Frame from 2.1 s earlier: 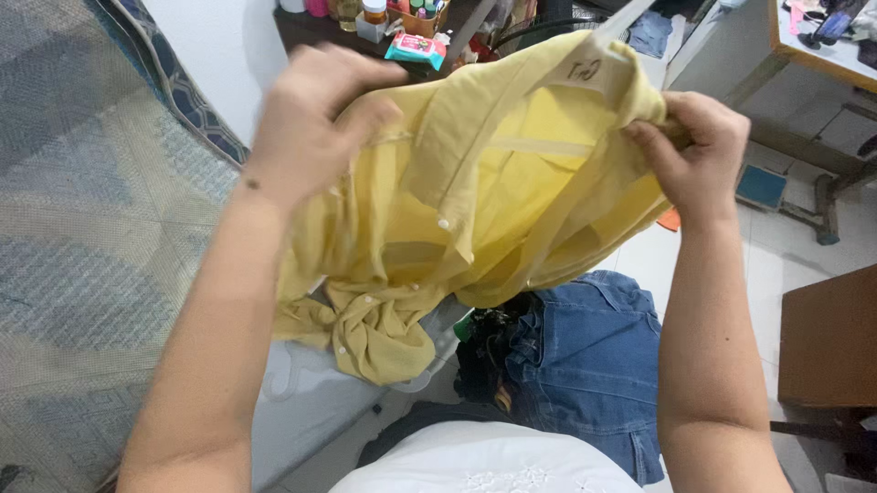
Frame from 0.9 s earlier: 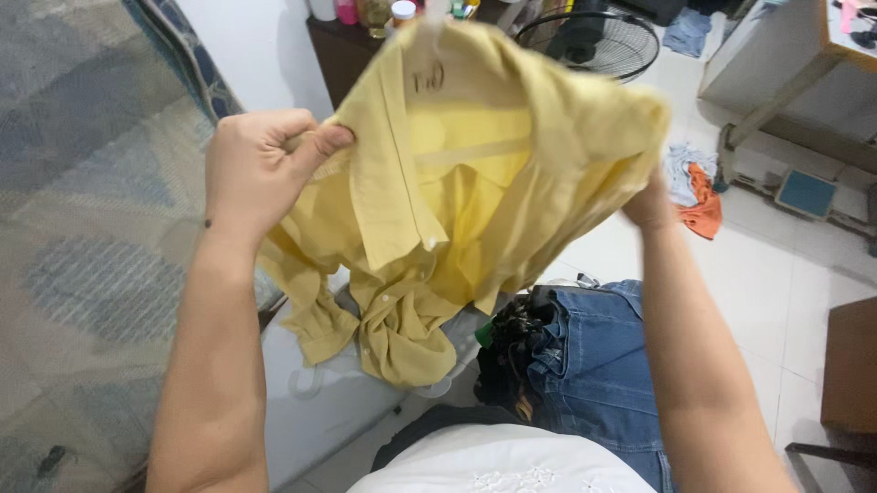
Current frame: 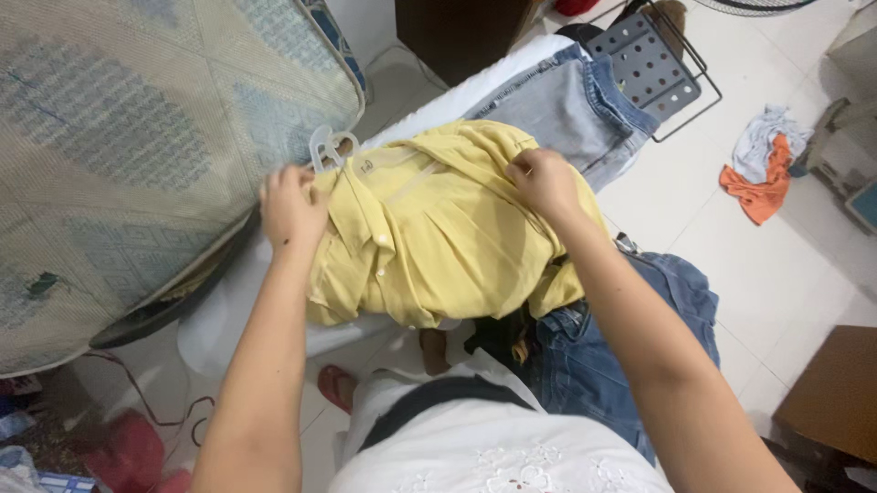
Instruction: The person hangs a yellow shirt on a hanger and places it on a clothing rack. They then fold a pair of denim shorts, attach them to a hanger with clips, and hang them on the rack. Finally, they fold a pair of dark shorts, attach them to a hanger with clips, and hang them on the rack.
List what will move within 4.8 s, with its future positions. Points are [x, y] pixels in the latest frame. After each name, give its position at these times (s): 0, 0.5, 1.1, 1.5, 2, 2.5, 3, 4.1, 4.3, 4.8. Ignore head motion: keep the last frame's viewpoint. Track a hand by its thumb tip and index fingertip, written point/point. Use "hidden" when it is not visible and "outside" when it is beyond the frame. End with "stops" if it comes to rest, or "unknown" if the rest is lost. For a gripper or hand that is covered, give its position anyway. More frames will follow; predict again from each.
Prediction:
left hand: [318, 188]/[309, 179] [434, 157]/[450, 149] [372, 135]/[374, 128] [378, 233]/[379, 222] [410, 211]/[402, 203] [418, 203]/[394, 197] [404, 204]/[406, 184] [409, 216]/[413, 186] [409, 213]/[410, 187] [419, 226]/[432, 206]
right hand: [512, 172]/[517, 168] [472, 193]/[473, 185] [467, 175]/[484, 162] [459, 170]/[457, 153] [430, 220]/[424, 209] [417, 222]/[411, 209] [426, 215]/[430, 204] [415, 219]/[422, 218] [413, 216]/[420, 216] [436, 213]/[442, 201]

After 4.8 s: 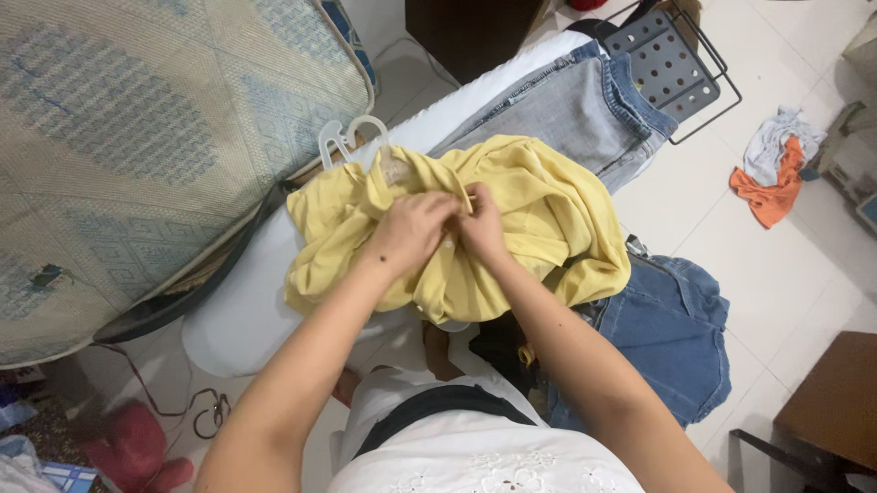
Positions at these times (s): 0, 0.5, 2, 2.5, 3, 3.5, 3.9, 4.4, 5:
yellow button-up shirt: [463, 230] [460, 227] [473, 199] [468, 208] [484, 191] [475, 212] [455, 177] [456, 182] [455, 187]
white plastic hanger: [385, 153] [386, 153] [515, 55] [515, 84] [518, 41] [487, 93] [473, 36] [475, 35] [479, 45]
left hand: [435, 220]/[449, 201] [372, 210]/[362, 193] [402, 112]/[396, 99] [398, 113]/[396, 100] [401, 106]/[392, 91] [367, 96]/[357, 78] [459, 143]/[455, 122] [463, 146]/[446, 144] [450, 122]/[444, 112]
right hand: [452, 207]/[460, 195] [452, 157]/[465, 150] [563, 75]/[566, 74] [561, 106]/[558, 74] [553, 166]/[547, 149] [555, 158]/[552, 124] [492, 142]/[493, 118] [492, 125]/[500, 113] [490, 134]/[488, 114]

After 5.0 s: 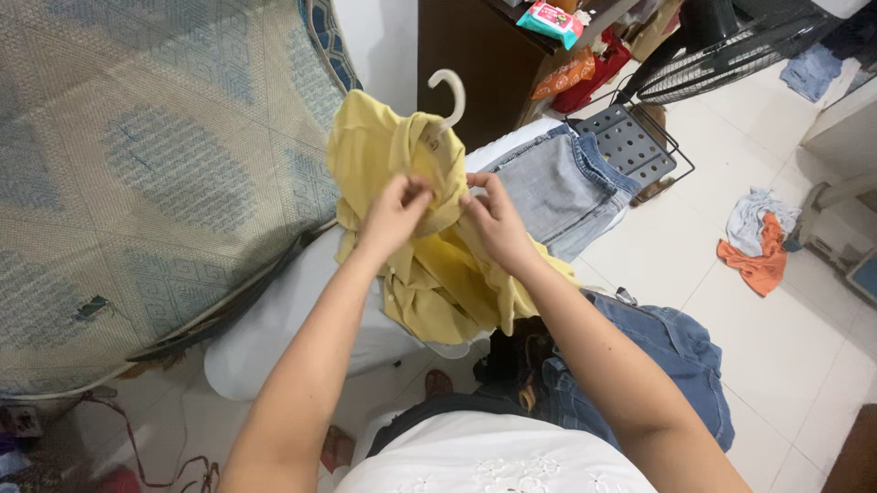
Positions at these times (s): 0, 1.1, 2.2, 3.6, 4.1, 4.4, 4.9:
yellow button-up shirt: [438, 240] [440, 238] [447, 239] [444, 254] [448, 269] [384, 215] [132, 237]
white plastic hanger: [441, 129] [451, 130] [453, 140] [416, 129] [402, 172] [303, 57] [54, 160]
left hand: [430, 188]/[426, 182] [418, 176]/[387, 172] [400, 175]/[385, 167] [427, 166]/[410, 173] [357, 185]/[343, 151] [220, 137]/[229, 147] outside
right hand: [464, 196]/[462, 181] [476, 194]/[468, 173] [497, 194]/[482, 179] [431, 220]/[443, 174] [463, 226]/[461, 200] [505, 172]/[514, 87] [269, 372]/[272, 348]

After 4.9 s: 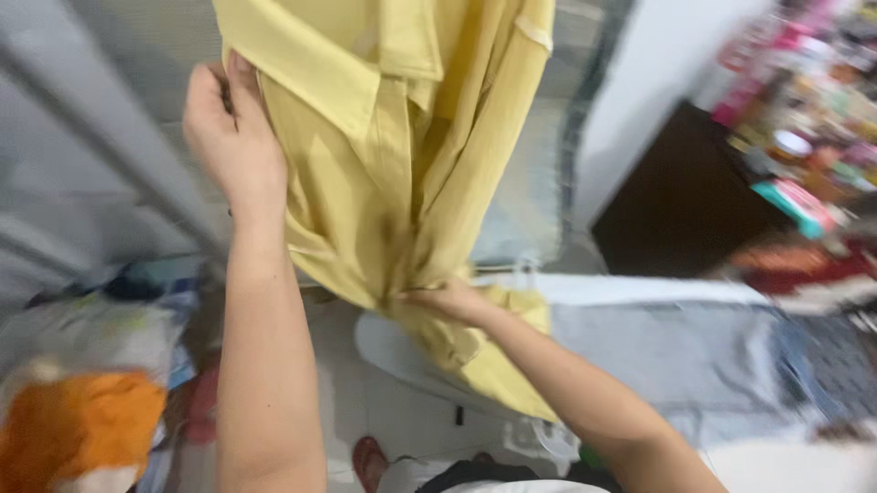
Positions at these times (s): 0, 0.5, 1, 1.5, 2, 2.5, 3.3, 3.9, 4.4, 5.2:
yellow button-up shirt: [397, 157] [221, 269] [213, 281] [251, 237] [242, 228] [241, 233] [200, 259] [57, 235] outside outside
white plastic hanger: [402, 94] [144, 90] [236, 152] [266, 137] [303, 101] [282, 128] [226, 122] outside outside hidden
left hand: [232, 51]/[239, 97] [73, 177]/[66, 191] [185, 198]/[169, 204] [182, 205]/[187, 195] [157, 201]/[134, 183] [189, 207]/[165, 174] [124, 155]/[95, 134] outside outside outside
right hand: [402, 300]/[407, 290] [334, 376]/[322, 372] [340, 185]/[340, 171] [337, 162]/[334, 151] [386, 142]/[379, 128] [372, 154]/[367, 139] [330, 156]/[338, 146] [66, 138]/[69, 131] outside outside

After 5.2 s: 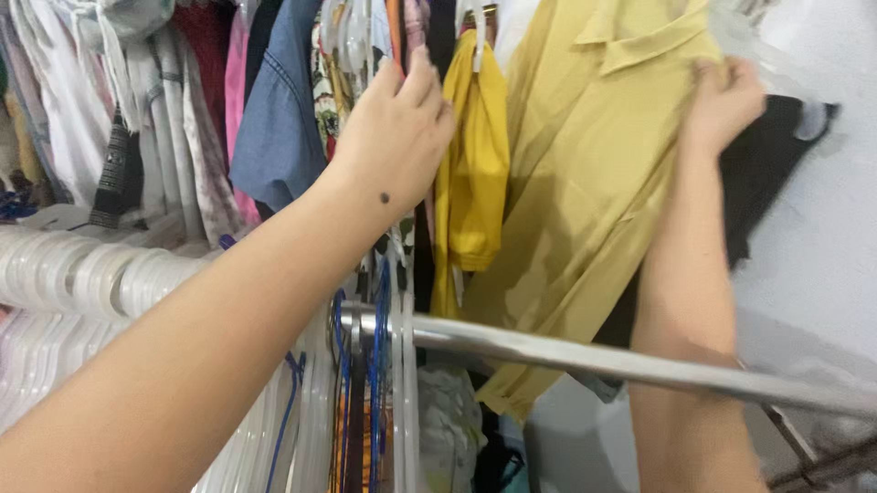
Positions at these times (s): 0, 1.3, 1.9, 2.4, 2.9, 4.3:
yellow button-up shirt: [596, 171] [600, 210] [594, 256] [451, 452] hidden hidden
left hand: [431, 144]/[434, 94] [404, 178]/[405, 147] [477, 190]/[504, 166] outside unknown
right hand: [706, 63]/[717, 67] [704, 127]/[744, 99] [567, 360]/[584, 350] outside unknown

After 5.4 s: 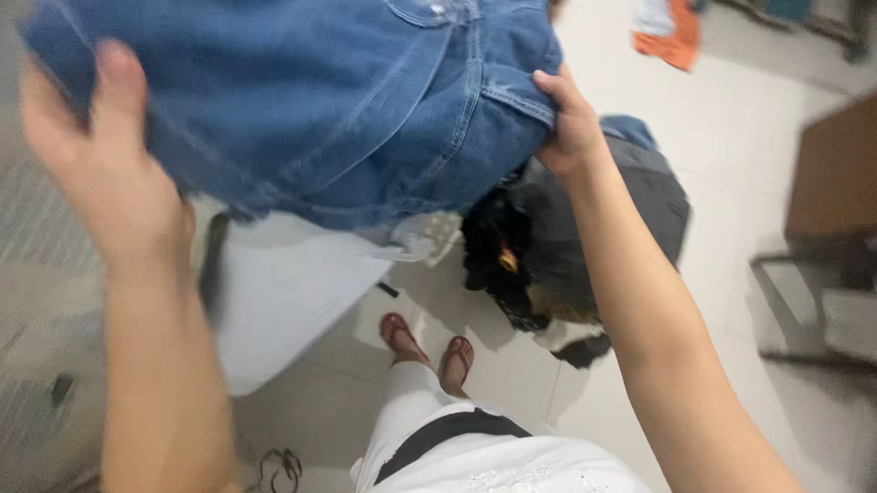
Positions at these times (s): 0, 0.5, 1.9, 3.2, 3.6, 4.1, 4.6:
blue denim shorts: [322, 96] [320, 214] [292, 226] [52, 89] [133, 89] [207, 113] [283, 136]
left hand: [153, 86]/[110, 47] [232, 285]/[226, 285] [196, 225]/[184, 214] outside [106, 175]/[16, 111] [157, 194]/[102, 164] [226, 279]/[207, 247]
right hand: [543, 78]/[527, 61] [443, 173]/[458, 156] [424, 147]/[429, 136] outside [399, 26]/[400, 5] [406, 98]/[405, 69] [441, 152]/[428, 139]

